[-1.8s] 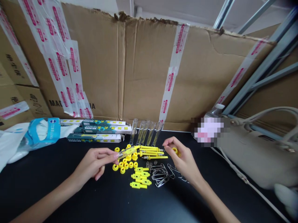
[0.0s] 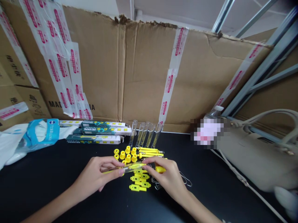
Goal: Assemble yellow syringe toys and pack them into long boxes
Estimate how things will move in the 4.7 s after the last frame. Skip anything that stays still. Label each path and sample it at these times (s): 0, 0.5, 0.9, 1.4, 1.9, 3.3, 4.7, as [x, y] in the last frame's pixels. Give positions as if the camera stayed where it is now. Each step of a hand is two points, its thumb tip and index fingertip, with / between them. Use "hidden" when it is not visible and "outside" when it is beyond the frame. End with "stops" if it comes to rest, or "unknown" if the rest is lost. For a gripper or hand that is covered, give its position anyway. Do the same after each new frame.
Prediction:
clear syringe tube with yellow insert: [126, 168] [125, 164] [124, 163] [125, 164] [125, 167] [124, 167] [124, 169]
yellow end cap: [160, 169] [158, 156] [154, 159] [149, 158] [145, 162] stops
left hand: [126, 170]/[124, 171] [124, 165]/[122, 167] [123, 163]/[122, 166] [124, 165]/[122, 167] stops
right hand: [144, 167]/[143, 165] [159, 154]/[149, 145] [152, 160]/[150, 140] [148, 161]/[150, 145] [146, 164]/[142, 157] [146, 165]/[145, 159] [145, 166]/[142, 159]

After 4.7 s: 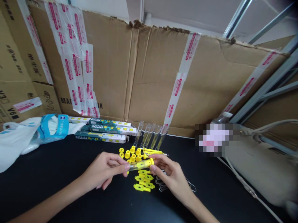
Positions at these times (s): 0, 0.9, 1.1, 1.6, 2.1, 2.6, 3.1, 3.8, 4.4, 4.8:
clear syringe tube with yellow insert: [130, 167] [130, 167] [130, 166] [130, 169] [127, 170] [126, 171] [126, 171] [126, 170] [126, 171] [128, 169]
left hand: [132, 164]/[127, 171] [131, 163]/[127, 171] [131, 164]/[127, 172] [131, 164]/[127, 174] [130, 160]/[128, 172] [130, 160]/[128, 174] [130, 161]/[128, 175] [130, 160]/[130, 173] [129, 161]/[128, 169] [124, 151]/[137, 164]
right hand: [151, 166]/[148, 159] [153, 167]/[152, 158] [155, 164]/[153, 160] [155, 163]/[153, 159] [154, 161]/[152, 157] [154, 160]/[152, 161] [154, 158]/[151, 162] [151, 166]/[149, 160] [150, 168]/[149, 161] [156, 157]/[150, 153]

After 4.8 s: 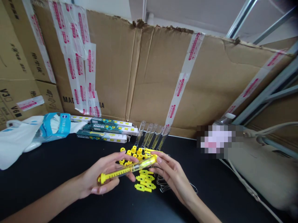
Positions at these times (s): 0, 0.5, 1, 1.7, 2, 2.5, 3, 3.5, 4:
clear syringe tube with yellow insert: [129, 169] [131, 173] [130, 172] [128, 173] [128, 175] [127, 174] [130, 170] [129, 174] [132, 171]
yellow end cap: [153, 160] [155, 157] [153, 160] [152, 165] [150, 167] [150, 169] [154, 166] stops
left hand: [126, 150]/[138, 164] [128, 157]/[140, 163] [132, 161]/[139, 163] [124, 149]/[136, 171] [131, 159]/[138, 169] [117, 144]/[128, 170] [118, 141]/[130, 160] [131, 162]/[132, 167] [135, 176]/[135, 167]
right hand: [158, 157]/[151, 153] [159, 157]/[153, 150] [157, 159]/[151, 154] [152, 168]/[150, 162] [149, 170]/[148, 164] [148, 174]/[148, 166] [149, 173]/[149, 164] [146, 175]/[146, 165] [148, 173]/[151, 162]

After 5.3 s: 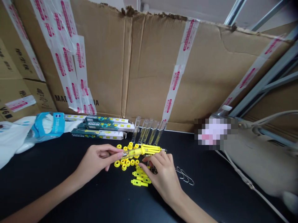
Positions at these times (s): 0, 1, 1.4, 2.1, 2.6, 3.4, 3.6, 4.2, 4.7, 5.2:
clear syringe tube with yellow insert: [124, 155] [126, 160] [127, 163] [129, 166] [129, 168] [129, 169] [129, 164] [129, 167] [129, 168] [128, 163]
yellow end cap: [140, 151] [145, 156] [147, 160] [149, 165] [149, 166] [148, 167] [149, 163] [148, 166] [147, 167] [145, 161]
left hand: [123, 154]/[122, 155] [126, 159]/[124, 159] [126, 161]/[125, 163] [128, 165]/[128, 164] [128, 166]/[128, 166] [128, 169]/[128, 168] [127, 164]/[126, 164] [128, 167]/[128, 166] [128, 168]/[126, 167] [127, 162]/[125, 164]
right hand: [141, 163]/[144, 164] [150, 156]/[145, 152] [152, 156]/[149, 164] [152, 160]/[154, 171] [153, 161]/[155, 175] [152, 159]/[153, 169] [150, 163]/[150, 168] [152, 161]/[152, 170] [152, 161]/[154, 175] [151, 160]/[149, 166]

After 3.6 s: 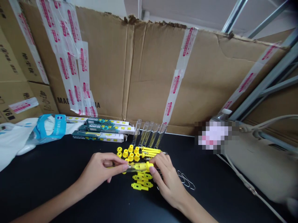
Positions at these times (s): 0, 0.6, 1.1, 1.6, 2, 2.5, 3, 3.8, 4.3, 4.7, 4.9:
clear syringe tube with yellow insert: [129, 167] [130, 171] [129, 172] [128, 167] [128, 167] [131, 167] [140, 169] [143, 178] stops
yellow end cap: [149, 167] [148, 170] [147, 171] [145, 165] [147, 164] [152, 155] [158, 150] [157, 153] stops
left hand: [127, 167]/[126, 167] [128, 170]/[128, 169] [128, 171]/[127, 171] [127, 165]/[126, 167] [129, 167]/[127, 166] [127, 178]/[136, 160] [131, 200]/[142, 163] outside/[141, 194] [118, 220]/[144, 201] outside/[144, 202] outside/[143, 203]
right hand: [151, 166]/[151, 171] [153, 165]/[153, 174] [152, 164]/[155, 179] [152, 164]/[149, 170] [149, 162]/[147, 165] [155, 154]/[149, 151] [161, 150]/[156, 145] [159, 154]/[154, 142] [158, 156]/[154, 151] [159, 155]/[154, 144] [159, 154]/[154, 148]

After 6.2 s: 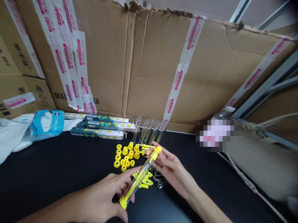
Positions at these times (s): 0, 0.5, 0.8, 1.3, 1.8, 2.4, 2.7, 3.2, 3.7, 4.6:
left hand: [126, 222]/[142, 167] [128, 222]/[143, 168] outside/[141, 168] outside/[142, 169] outside/[142, 168] outside/[140, 169] outside/[141, 170] outside/[141, 169] outside/[139, 170] outside/[138, 170]
right hand: [159, 153]/[153, 142] [159, 152]/[153, 147] [159, 151]/[154, 151] [159, 152]/[154, 145] [159, 152]/[154, 145] [159, 152]/[154, 147] [159, 152]/[153, 147] [159, 152]/[154, 143] [159, 152]/[154, 149] [158, 152]/[154, 154]

